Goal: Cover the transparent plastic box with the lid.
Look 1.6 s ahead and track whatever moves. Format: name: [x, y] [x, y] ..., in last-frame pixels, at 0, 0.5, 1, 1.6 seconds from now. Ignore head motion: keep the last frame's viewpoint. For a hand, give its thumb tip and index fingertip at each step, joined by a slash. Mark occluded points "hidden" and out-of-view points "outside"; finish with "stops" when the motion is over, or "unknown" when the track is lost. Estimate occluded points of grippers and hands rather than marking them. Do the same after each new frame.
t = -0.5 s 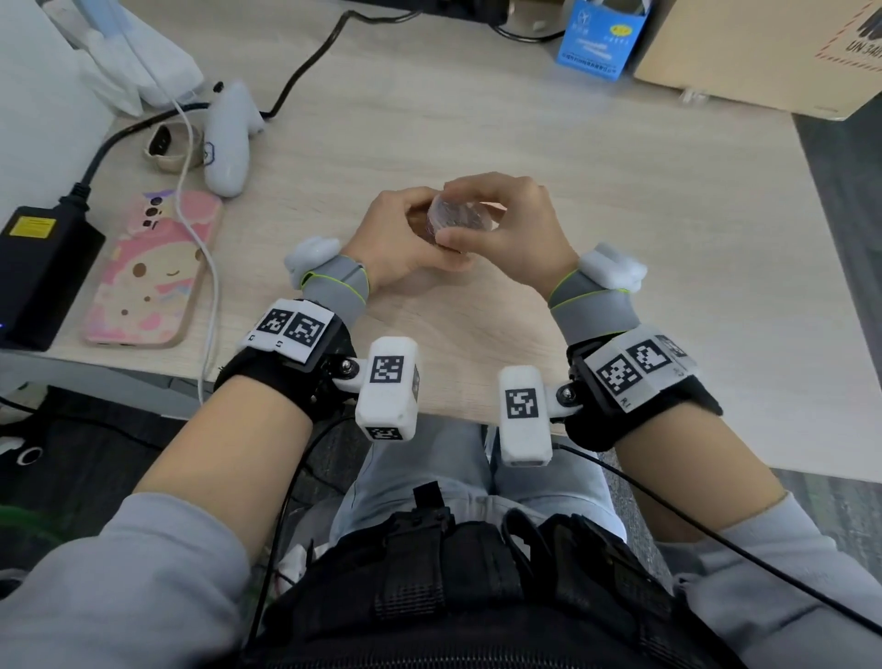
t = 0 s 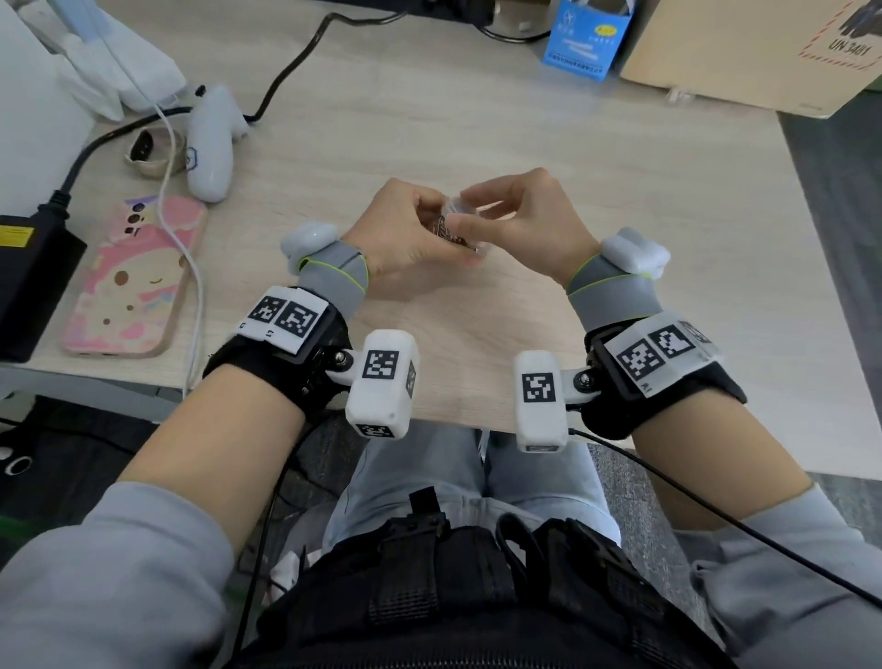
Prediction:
round transparent plastic lid: [459, 215] [495, 212] [507, 216] [546, 195]
small round transparent plastic box: [449, 230] [487, 228] [502, 232] [536, 207]
left hand: [484, 260]/[477, 235] [519, 258]/[512, 224] [529, 268]/[525, 219] [556, 240]/[543, 186]
right hand: [446, 219]/[459, 199] [475, 213]/[500, 225] [485, 228]/[527, 240] [548, 194]/[554, 192]

